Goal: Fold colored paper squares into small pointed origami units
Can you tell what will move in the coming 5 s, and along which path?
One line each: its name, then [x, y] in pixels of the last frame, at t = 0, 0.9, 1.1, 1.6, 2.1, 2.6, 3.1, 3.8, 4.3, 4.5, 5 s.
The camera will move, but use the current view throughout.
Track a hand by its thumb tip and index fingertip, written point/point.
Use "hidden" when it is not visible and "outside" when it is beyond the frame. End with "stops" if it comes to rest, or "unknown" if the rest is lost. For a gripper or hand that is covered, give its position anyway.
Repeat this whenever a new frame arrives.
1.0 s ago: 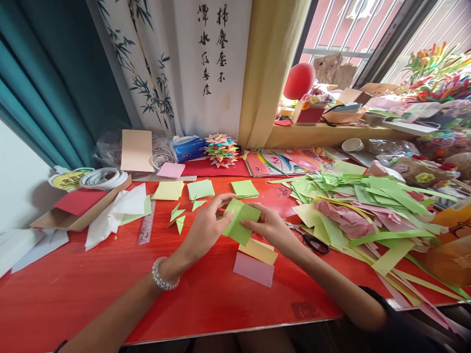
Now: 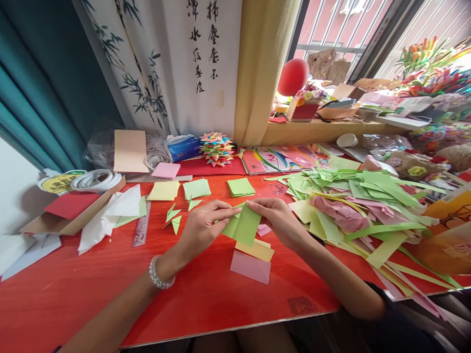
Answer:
green origami paper: [244, 225] [241, 235] [241, 235] [241, 238] [238, 221] [233, 224] [236, 227] [238, 230] [236, 237] [237, 238] [240, 236]
left hand: [230, 216]/[245, 210] [240, 219]/[239, 227] [240, 220]/[239, 228] [240, 223]/[243, 222] [232, 209]/[237, 214] [229, 207]/[235, 210] [232, 210]/[237, 217] [236, 213]/[235, 220] [235, 212]/[235, 222] [234, 212]/[236, 221] [234, 213]/[232, 222]
right hand: [249, 202]/[242, 213] [242, 213]/[239, 220] [241, 214]/[238, 220] [242, 213]/[239, 219] [242, 209]/[237, 195] [244, 217]/[232, 203] [240, 211]/[230, 212] [238, 216]/[235, 220] [235, 224]/[241, 232] [236, 225]/[244, 233] [239, 221]/[242, 229]

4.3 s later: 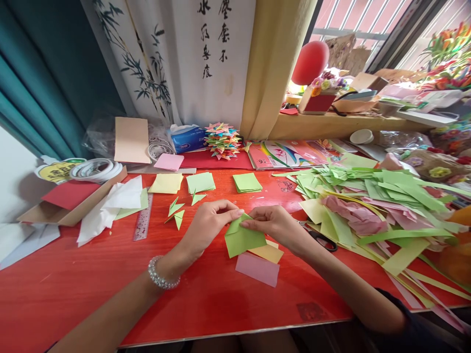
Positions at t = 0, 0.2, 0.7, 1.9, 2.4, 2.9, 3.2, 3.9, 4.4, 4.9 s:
green origami paper: [244, 236] [245, 237] [248, 236] [250, 222] [249, 226] [248, 231] [249, 230] [252, 222] [245, 229] [251, 198]
left hand: [244, 210]/[243, 220] [243, 210]/[244, 219] [243, 210]/[240, 220] [243, 204]/[243, 212] [243, 209]/[246, 214] [244, 211]/[245, 218] [243, 211]/[244, 218] [244, 210]/[242, 219] [242, 206]/[239, 215] [237, 201]/[235, 207]
right hand: [243, 223]/[248, 231] [244, 224]/[251, 232] [247, 219]/[249, 227] [260, 204]/[246, 202] [250, 219]/[254, 230] [254, 216]/[256, 230] [252, 217]/[252, 230] [251, 210]/[250, 224] [248, 218]/[258, 230] [252, 206]/[247, 212]

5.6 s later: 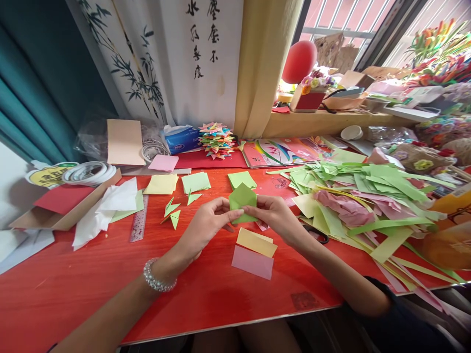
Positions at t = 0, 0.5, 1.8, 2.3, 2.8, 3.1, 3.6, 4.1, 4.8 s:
green origami paper: [243, 202] [242, 211] [239, 215] [239, 216] [243, 219] [243, 220] [240, 226] [242, 218] [241, 209]
left hand: [243, 212]/[240, 213] [242, 209]/[239, 210] [233, 201]/[238, 194] [234, 205]/[242, 203] [238, 208]/[243, 209] [237, 209]/[242, 211] [237, 214]/[240, 216] [239, 217]/[242, 212] [238, 208]/[236, 206]
right hand: [242, 208]/[247, 216] [248, 201]/[245, 203] [246, 201]/[236, 203] [244, 202]/[239, 209] [246, 203]/[240, 209] [244, 204]/[240, 210] [241, 209]/[237, 216] [245, 204]/[241, 209] [244, 206]/[239, 204]

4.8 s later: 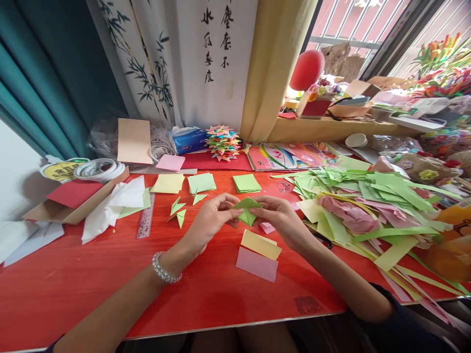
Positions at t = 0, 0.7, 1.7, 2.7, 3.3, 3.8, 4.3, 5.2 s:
green origami paper: [248, 210] [244, 210] [247, 216] [242, 216] [242, 215] [246, 205] [248, 203] [261, 194]
left hand: [245, 209]/[243, 207] [242, 206]/[241, 192] [243, 205]/[244, 210] [243, 207]/[241, 215] [241, 206]/[244, 208] [243, 208]/[245, 195] [240, 204]/[244, 193] [253, 195]/[255, 190]
right hand: [251, 207]/[246, 205] [250, 208]/[250, 206] [249, 214]/[248, 220] [246, 215]/[244, 221] [252, 207]/[252, 214] [254, 203]/[245, 204] [259, 202]/[247, 190] [272, 194]/[263, 186]

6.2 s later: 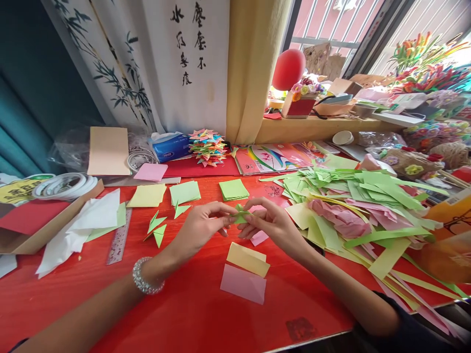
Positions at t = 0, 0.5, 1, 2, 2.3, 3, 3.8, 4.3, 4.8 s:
green origami paper: [240, 215] [240, 212] [239, 212] [238, 216] [237, 215] [239, 223] [232, 221] [232, 224] [235, 217]
left hand: [237, 216]/[240, 215] [233, 210]/[239, 211] [237, 213]/[233, 206] [236, 216]/[237, 225] [239, 221]/[236, 229] [247, 231]/[245, 234] [236, 217]/[228, 230] [235, 210]/[236, 210] [234, 216]/[243, 211]
right hand: [248, 216]/[245, 211] [251, 210]/[247, 214] [245, 213]/[240, 203] [243, 216]/[239, 219] [243, 216]/[240, 222] [239, 220]/[247, 227] [233, 231]/[230, 244] [232, 227]/[232, 241] [242, 217]/[232, 231]

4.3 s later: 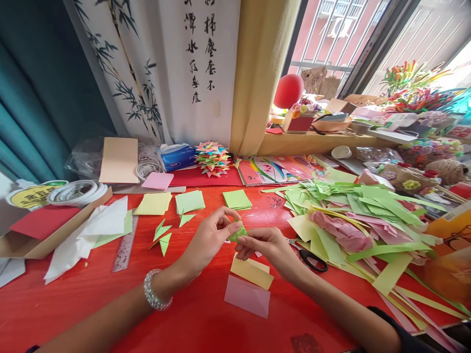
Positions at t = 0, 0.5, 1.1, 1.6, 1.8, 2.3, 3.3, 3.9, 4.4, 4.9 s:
green origami paper: [238, 233] [241, 227] [238, 224] [241, 224] [242, 227] [239, 233] [239, 218] [212, 212] [212, 212] hidden
pink folded paper: [260, 249] [260, 249] [260, 249] [260, 249] [260, 249] [260, 249] [260, 249] [262, 242] [244, 235] [244, 229]
left hand: [241, 220]/[241, 220] [240, 226]/[248, 221] [241, 221]/[240, 223] [240, 219]/[236, 227] [243, 225]/[243, 227] [241, 227]/[239, 234] [230, 214]/[223, 226] [198, 194]/[190, 209] [243, 229]/[248, 214] [234, 219]/[235, 223]
right hand: [239, 237]/[237, 251] [248, 227]/[238, 241] [244, 232]/[239, 238] [244, 229]/[240, 238] [243, 233]/[241, 243] [240, 240]/[239, 249] [246, 225]/[244, 235] [261, 243]/[259, 238] [242, 228]/[239, 226] [248, 229]/[242, 210]

